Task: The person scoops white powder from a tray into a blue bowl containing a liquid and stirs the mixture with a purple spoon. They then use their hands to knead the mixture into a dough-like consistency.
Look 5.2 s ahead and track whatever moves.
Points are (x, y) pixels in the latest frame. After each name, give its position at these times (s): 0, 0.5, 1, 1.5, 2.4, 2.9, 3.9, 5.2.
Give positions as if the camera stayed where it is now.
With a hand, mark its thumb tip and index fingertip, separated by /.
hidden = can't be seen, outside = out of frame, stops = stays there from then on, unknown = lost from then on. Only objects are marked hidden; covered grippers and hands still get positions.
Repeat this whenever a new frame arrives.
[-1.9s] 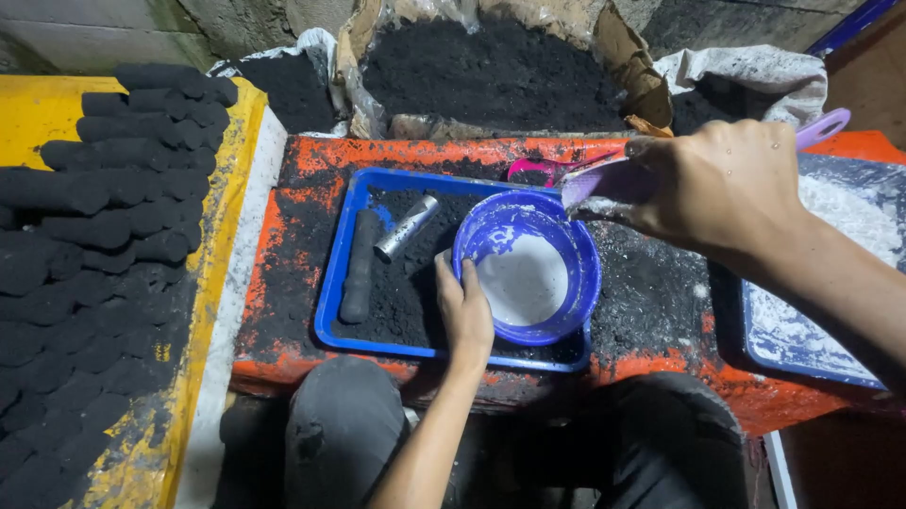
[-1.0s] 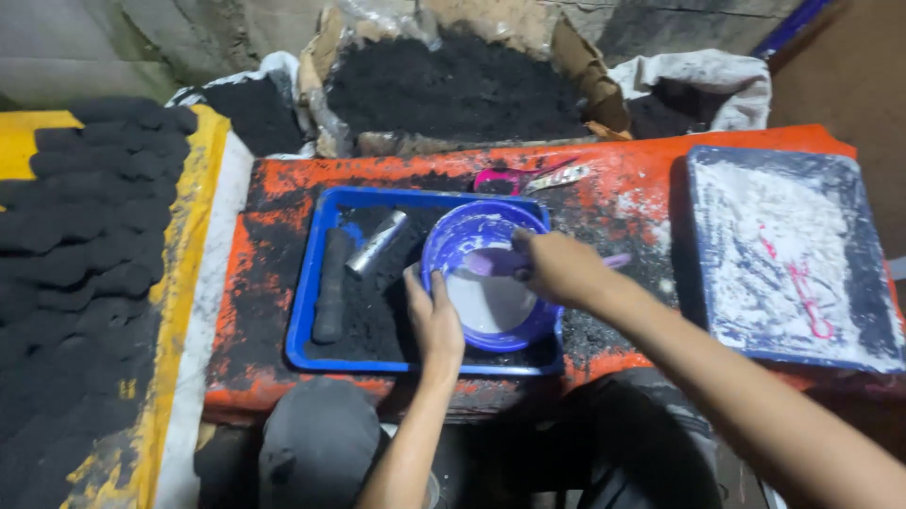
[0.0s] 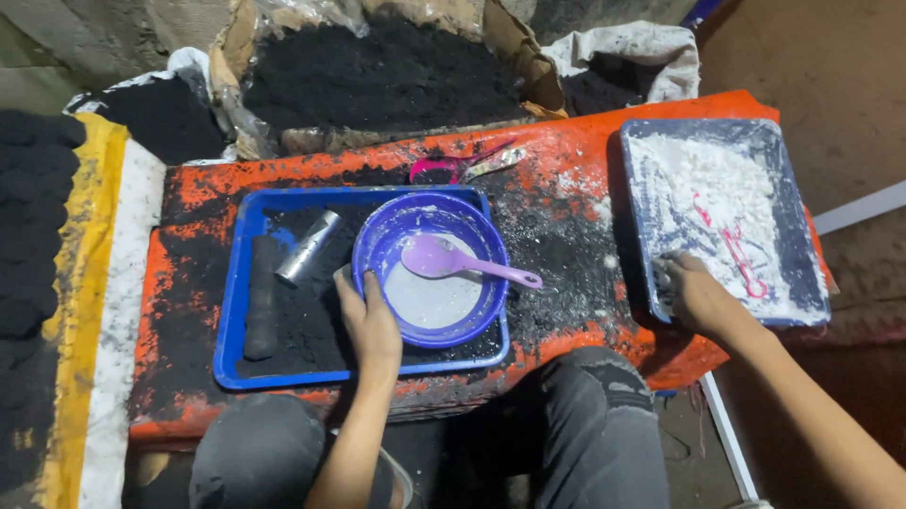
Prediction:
right hand: (674, 292)/(654, 260) (727, 307)/(698, 282) (701, 280)/(697, 256) (662, 250)/(654, 222) (712, 308)/(700, 289) (746, 297)/(770, 317) (640, 317)/(642, 284) (691, 201)/(683, 226)

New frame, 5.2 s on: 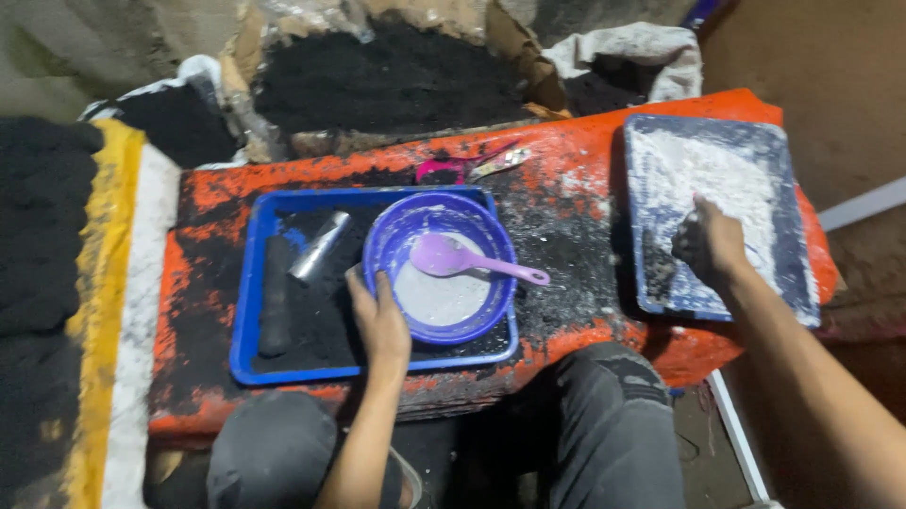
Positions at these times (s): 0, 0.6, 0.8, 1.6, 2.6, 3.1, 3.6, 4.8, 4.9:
purple plastic spoon: (470, 262) (470, 262) (470, 262) (470, 262) (470, 262) (470, 262) (458, 257) (471, 238) (463, 226)
right hand: (696, 198)/(688, 223) (454, 270)/(462, 253) (446, 275)/(447, 258) (444, 300)/(437, 304) (459, 294)/(456, 288) (474, 271)/(448, 246) (498, 286)/(496, 288) (505, 254)/(472, 218) (491, 244)/(457, 210)

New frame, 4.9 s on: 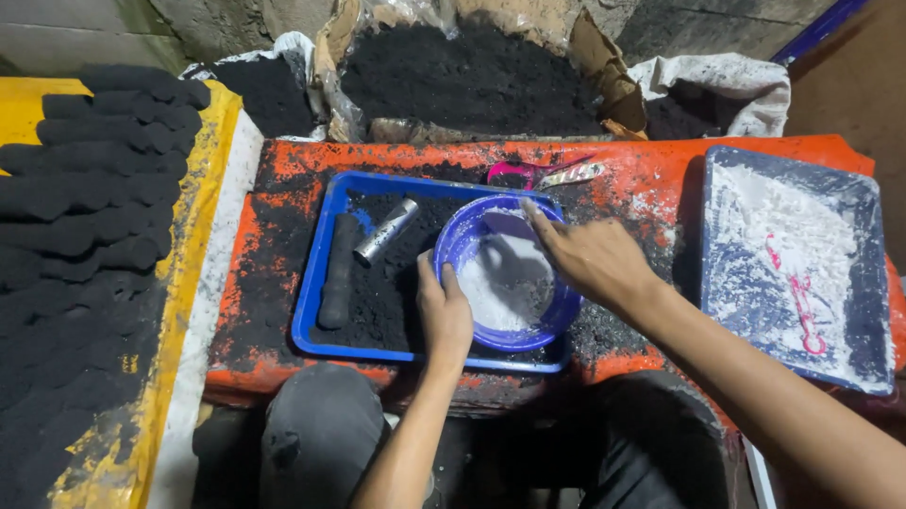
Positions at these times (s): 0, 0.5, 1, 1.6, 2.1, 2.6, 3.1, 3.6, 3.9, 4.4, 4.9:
purple plastic spoon: (531, 230) (579, 261) (555, 296) (540, 315) (545, 350) (534, 357) (552, 318) (558, 314) stops
right hand: (569, 252)/(538, 213) (573, 274)/(564, 253) (563, 296)/(575, 307) (541, 312)/(553, 332) (512, 320)/(509, 331) (500, 316)/(511, 329) (538, 284)/(527, 313) (553, 269)/(540, 309) (562, 269)/(548, 313) (564, 258)/(552, 311) (566, 262)/(565, 321)

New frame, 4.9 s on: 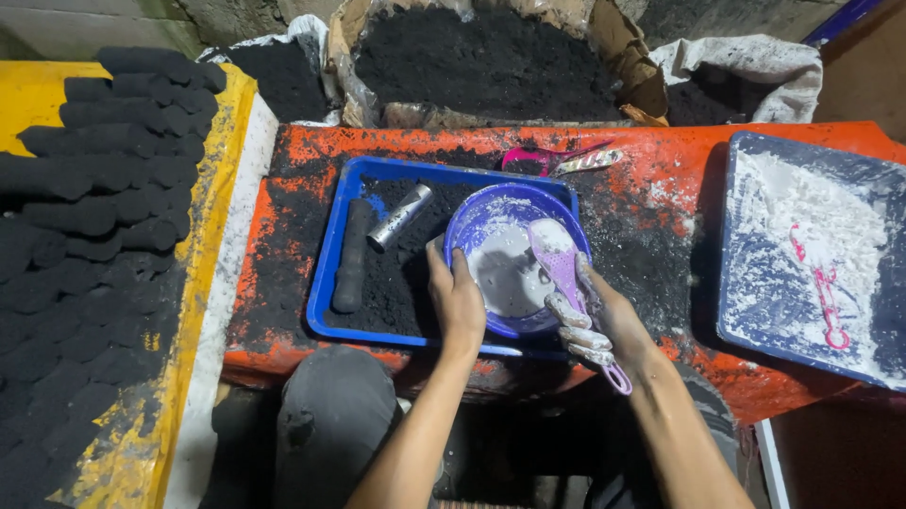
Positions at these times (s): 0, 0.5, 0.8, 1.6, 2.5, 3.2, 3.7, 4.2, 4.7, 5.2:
purple plastic spoon: (572, 294) (567, 286) (559, 291) (549, 253) (569, 243) (539, 315) (584, 242) (544, 284) (545, 300) (576, 288)
right hand: (580, 249)/(578, 308) (554, 275)/(548, 274) (571, 251)/(542, 273) (558, 272)/(561, 250) (559, 237)/(547, 216) (516, 319)/(534, 315) (568, 242)/(548, 226) (537, 315)/(538, 317) (533, 286)/(533, 316) (568, 265)/(556, 290)

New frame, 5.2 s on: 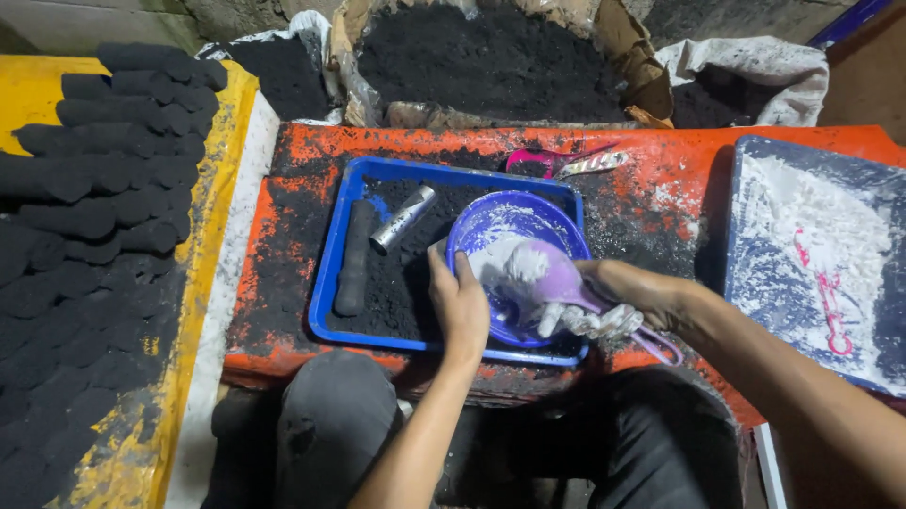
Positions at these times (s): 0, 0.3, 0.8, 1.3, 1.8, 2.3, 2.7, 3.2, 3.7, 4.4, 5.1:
purple plastic spoon: (580, 294) (566, 251) (608, 237) (603, 228) (603, 229) (605, 226) (606, 222) (592, 234) (585, 237) (601, 293) (555, 347)
right hand: (572, 270)/(560, 295) (545, 236)/(545, 269) (574, 255)/(554, 220) (592, 244)/(598, 242) (575, 252)/(566, 233) (560, 251)/(565, 231) (581, 234)/(590, 237) (565, 265)/(575, 245) (559, 255)/(555, 222) (553, 302)/(561, 300) (519, 302)/(525, 315)

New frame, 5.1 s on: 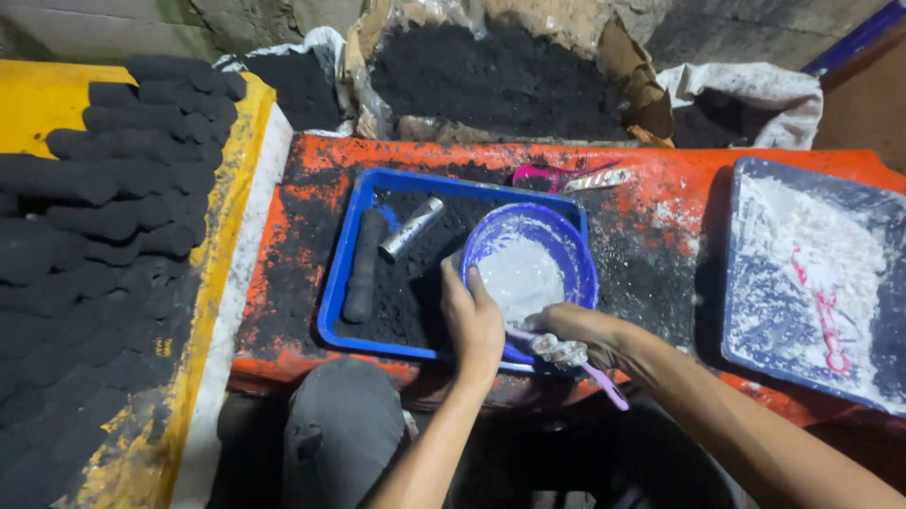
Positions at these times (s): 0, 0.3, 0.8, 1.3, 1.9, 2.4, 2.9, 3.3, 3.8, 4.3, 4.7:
purple plastic spoon: (559, 356) (580, 319) (587, 299) (614, 302) (585, 261) (541, 288) (558, 322) (568, 246) (598, 296) (532, 325) (531, 319)
right hand: (525, 311)/(529, 325) (546, 281)/(554, 312) (555, 264)/(551, 300) (585, 243)/(592, 305) (574, 269)/(585, 222) (555, 294)/(553, 294) (526, 325)/(536, 331) (555, 246)/(530, 218) (563, 311)/(570, 312) (539, 341)/(534, 342) (509, 280)/(513, 304)

